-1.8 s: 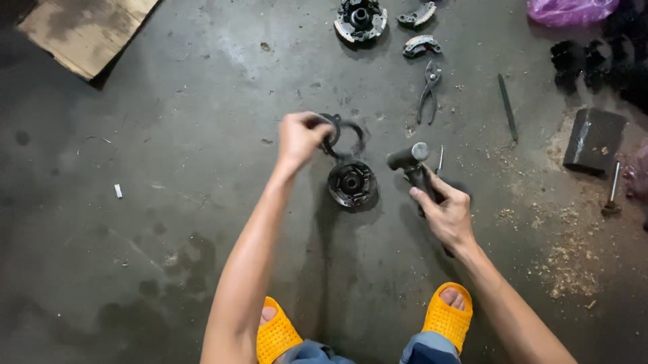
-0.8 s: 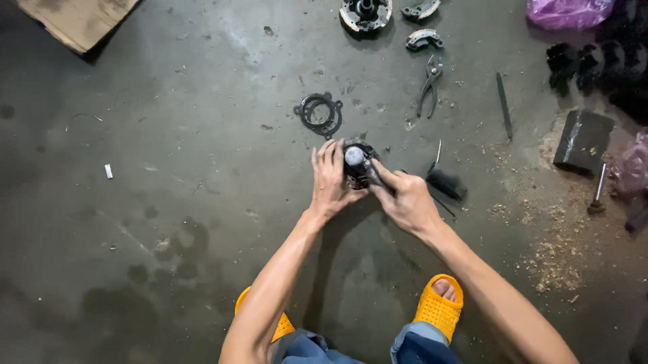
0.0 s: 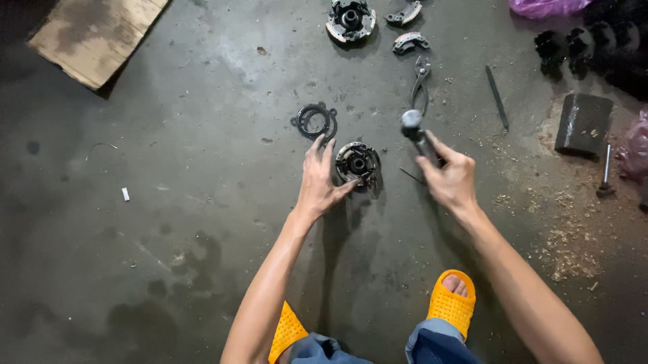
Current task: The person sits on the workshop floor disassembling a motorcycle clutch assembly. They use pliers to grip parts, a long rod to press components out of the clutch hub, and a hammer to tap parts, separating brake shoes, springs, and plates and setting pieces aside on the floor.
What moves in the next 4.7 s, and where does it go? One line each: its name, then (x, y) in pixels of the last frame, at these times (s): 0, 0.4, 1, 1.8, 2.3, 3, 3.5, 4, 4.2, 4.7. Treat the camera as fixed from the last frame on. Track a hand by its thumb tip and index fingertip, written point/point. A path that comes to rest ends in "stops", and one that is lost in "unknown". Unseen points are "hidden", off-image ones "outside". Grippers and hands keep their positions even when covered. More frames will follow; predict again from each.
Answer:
metal hammer: (423, 144) (458, 130) (459, 139) stops
curved dark clutch shoe: (373, 168) (373, 168) (371, 155) (375, 168) (380, 157) (372, 154) (386, 132) (393, 126) stops
curved dark clutch shoe: (347, 178) (347, 178) (341, 172) (331, 169) (324, 162) (321, 158) (319, 154) (324, 154) (314, 160) (294, 158)
curved dark clutch shoe: (349, 150) (349, 150) (349, 140) (351, 150) (343, 148) (343, 146) (337, 143) (352, 164) (347, 165) (339, 155)
left hand: (355, 184)/(334, 139) (339, 178)/(327, 166) (345, 171)/(336, 173) (338, 171)/(334, 174) (339, 163)/(334, 162) (334, 157)/(330, 153) (333, 156)/(330, 150) (337, 163)/(336, 155) (320, 170)/(318, 161) (344, 159)/(345, 161)
right hand: (421, 163)/(425, 134) (453, 145)/(457, 133) (360, 166)/(366, 156) (359, 178)/(370, 170) (366, 163)/(376, 158) (349, 169)/(355, 154) (374, 143)/(385, 126) (351, 165)/(351, 160) (347, 178)/(346, 170) (342, 148)/(349, 143)

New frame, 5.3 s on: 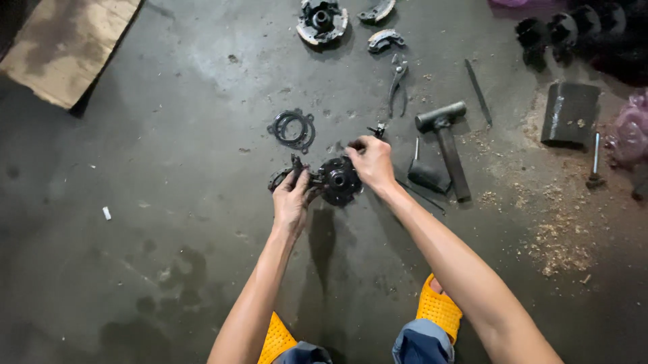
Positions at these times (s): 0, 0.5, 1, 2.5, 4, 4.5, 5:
curved dark clutch shoe: (277, 180) (277, 180) (277, 180) (277, 180) hidden (283, 165) (281, 167)
curved dark clutch shoe: (302, 172) (299, 172) (308, 176) (325, 207) (314, 201) (323, 212) (323, 212)
long thin metal rod: (418, 195) (393, 180) hidden hidden (374, 182) (410, 136) (436, 145)
small dark spring: (355, 149) (320, 139) stops
left hand: (309, 171)/(307, 166) (304, 179)/(299, 164) (315, 181)/(311, 165) (315, 200)/(312, 193) (324, 203)/(318, 191) (277, 169)/(275, 163) (306, 182)/(305, 170)
right hand: (348, 151)/(350, 147) (398, 190)/(403, 185) (356, 190)/(351, 183) (351, 136)/(359, 134) (318, 207)/(337, 197) (366, 134)/(362, 136) (387, 143)/(387, 130)

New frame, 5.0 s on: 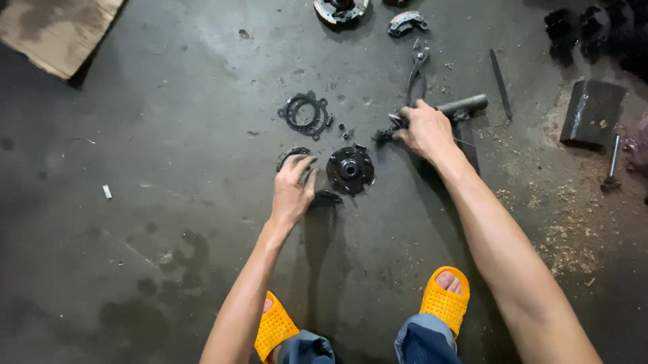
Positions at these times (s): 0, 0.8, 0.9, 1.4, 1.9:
curved dark clutch shoe: (393, 128) (340, 164) (337, 164) (320, 170) (319, 168)
long thin metal rod: (458, 140) (380, 180) (374, 183) (390, 175) (408, 167)
left hand: (317, 171)/(316, 159) (333, 168)/(331, 165) (331, 169)/(329, 167) (329, 172)/(325, 162) (318, 175)/(319, 159)
right hand: (400, 134)/(401, 120) (352, 171)/(356, 173) (351, 169)/(355, 172) (373, 161)/(384, 153) (347, 176)/(344, 168)

